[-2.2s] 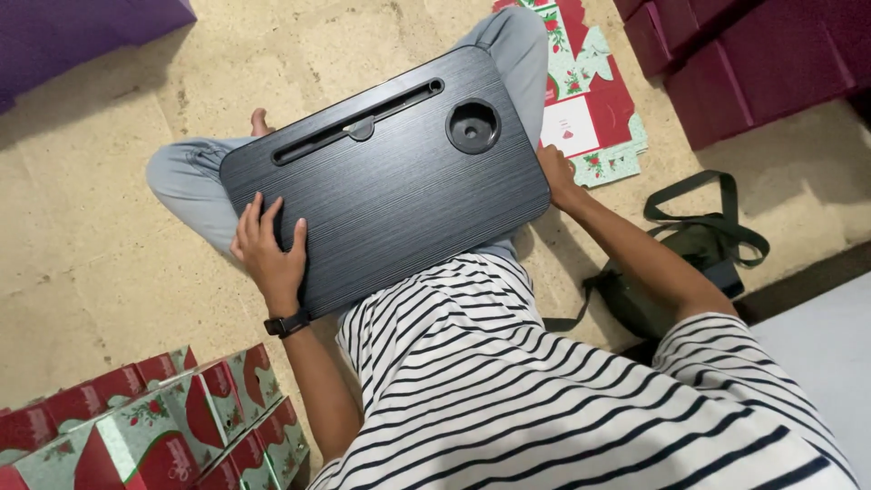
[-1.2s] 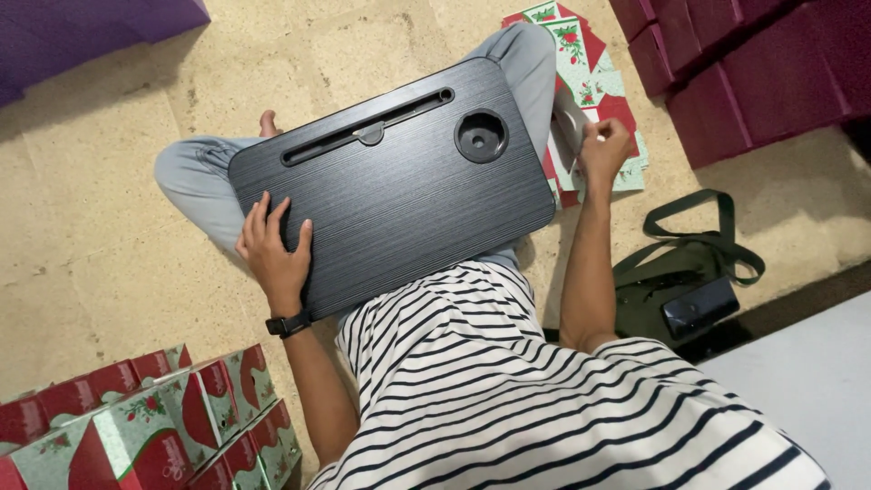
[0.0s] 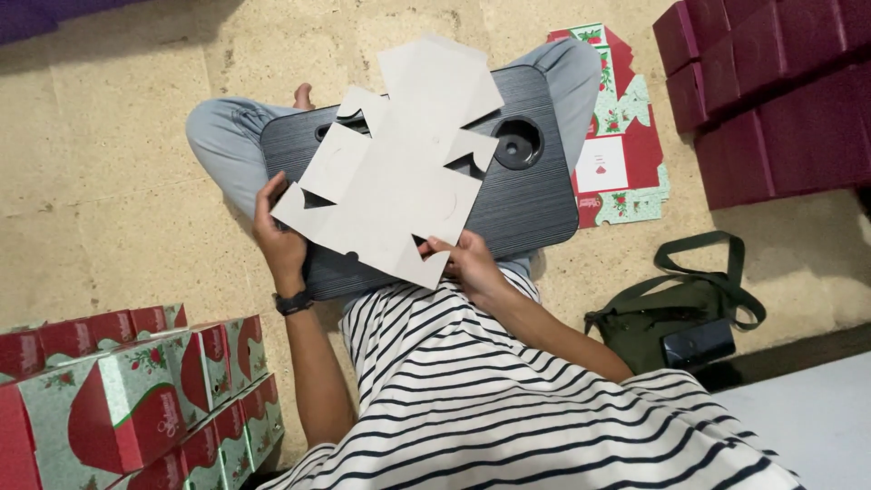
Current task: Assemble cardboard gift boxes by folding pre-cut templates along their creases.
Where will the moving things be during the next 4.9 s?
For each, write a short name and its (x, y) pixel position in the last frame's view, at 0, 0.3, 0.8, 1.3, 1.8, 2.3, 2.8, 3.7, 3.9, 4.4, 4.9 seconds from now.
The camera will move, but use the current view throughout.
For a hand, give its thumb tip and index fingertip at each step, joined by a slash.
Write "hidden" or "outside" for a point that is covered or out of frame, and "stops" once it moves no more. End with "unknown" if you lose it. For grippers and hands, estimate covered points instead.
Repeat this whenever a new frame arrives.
red and green cardboard gift box template: (395, 166) (385, 183) (382, 191) (367, 208) (356, 204) (351, 198) (346, 199) stops
left hand: (300, 195)/(284, 176) (265, 251)/(275, 230) (307, 246)/(281, 219) (346, 240)/(319, 211) (432, 227)/(422, 191) (432, 225)/(420, 187) (431, 225)/(419, 187) (427, 224)/(415, 184) (424, 220)/(409, 184) (421, 219)/(407, 182) (433, 186)/(416, 140)
right hand: (430, 239)/(431, 239) (423, 271)/(419, 269) (407, 302)/(404, 296) (436, 247)/(434, 200) (436, 229)/(459, 172) (445, 218)/(472, 169) (465, 182)/(462, 171) (457, 144)/(470, 146) (454, 155)/(472, 154) (464, 191)/(480, 192) (469, 204)/(453, 169)

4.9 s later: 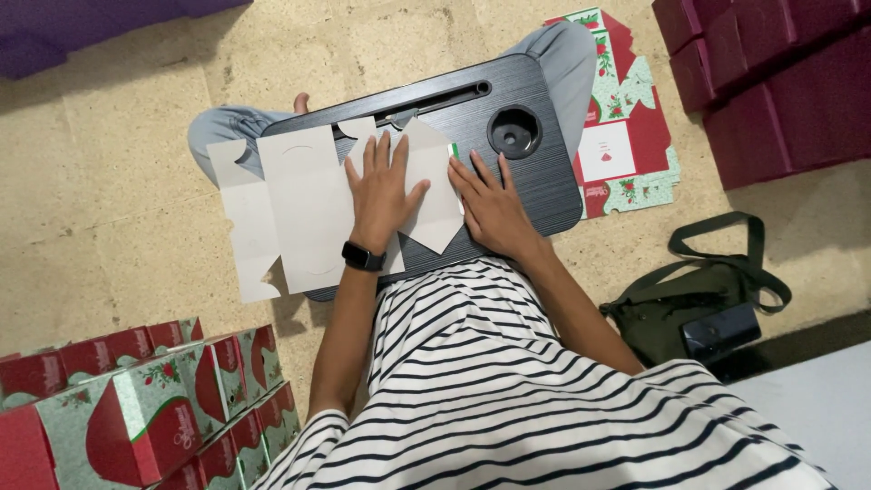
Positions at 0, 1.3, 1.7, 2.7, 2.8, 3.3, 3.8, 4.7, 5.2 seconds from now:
left hand: (427, 185)/(406, 140) (440, 198)/(426, 163) (440, 198)/(426, 163) (438, 211)/(430, 180) (435, 205)/(429, 180) (436, 201)/(426, 179) (437, 209)/(427, 178) (454, 212)/(428, 182) (438, 199)/(430, 182)
right hand: (464, 201)/(445, 167) (434, 144)/(447, 136) (442, 145)/(455, 143) (436, 143)/(456, 146) (434, 144)/(455, 150) (459, 203)/(459, 182) (449, 214)/(454, 190) (444, 203)/(458, 166) (448, 204)/(460, 179)

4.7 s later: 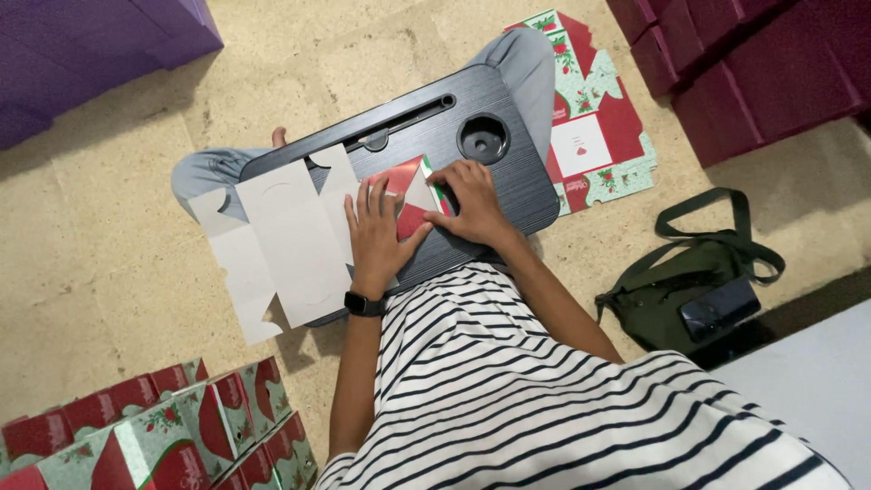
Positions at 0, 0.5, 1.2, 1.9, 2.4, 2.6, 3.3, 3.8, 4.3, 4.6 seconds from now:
red and green cardboard gift box template: (316, 231) (315, 230) (318, 228) (332, 219) (339, 212) stops
left hand: (431, 225)/(403, 199) (413, 214)/(404, 198) (360, 272)/(339, 243) (403, 292)/(381, 244) (408, 285)/(384, 240) (405, 283)/(384, 242) (385, 247)/(375, 247) (378, 230)/(369, 245) (385, 230)/(368, 237) (382, 234)/(368, 237)
right hand: (421, 217)/(430, 179) (425, 217)/(433, 192) (427, 210)/(435, 192) (426, 228)/(419, 232) (411, 242)/(406, 238) (410, 245)/(405, 239) (400, 234)/(404, 232) (401, 227)/(400, 218) (395, 226)/(402, 219) (392, 234)/(402, 221)

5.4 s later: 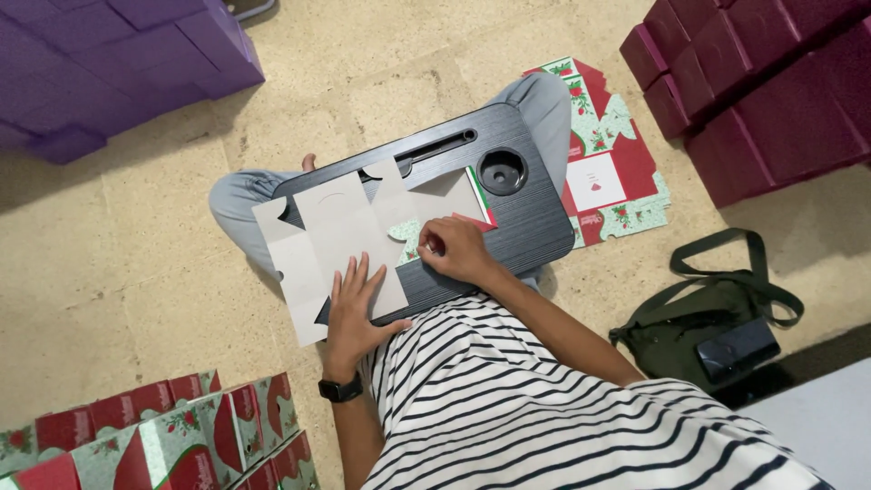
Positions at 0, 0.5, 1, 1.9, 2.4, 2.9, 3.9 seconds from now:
red and green cardboard gift box template: (365, 231) (374, 226) (371, 223) (406, 210) (404, 209) (409, 209) (431, 196)
left hand: (417, 322)/(386, 264) (413, 304)/(399, 271) (384, 271)/(388, 279) (384, 274)/(351, 249) (392, 264)/(351, 240) (351, 282)/(349, 261) (375, 316)/(386, 272)
right hand: (417, 251)/(423, 246) (427, 243)/(420, 243) (405, 271)/(411, 263) (425, 250)/(430, 235) (401, 259)/(412, 238) (427, 251)/(421, 243) (399, 270)/(396, 260)

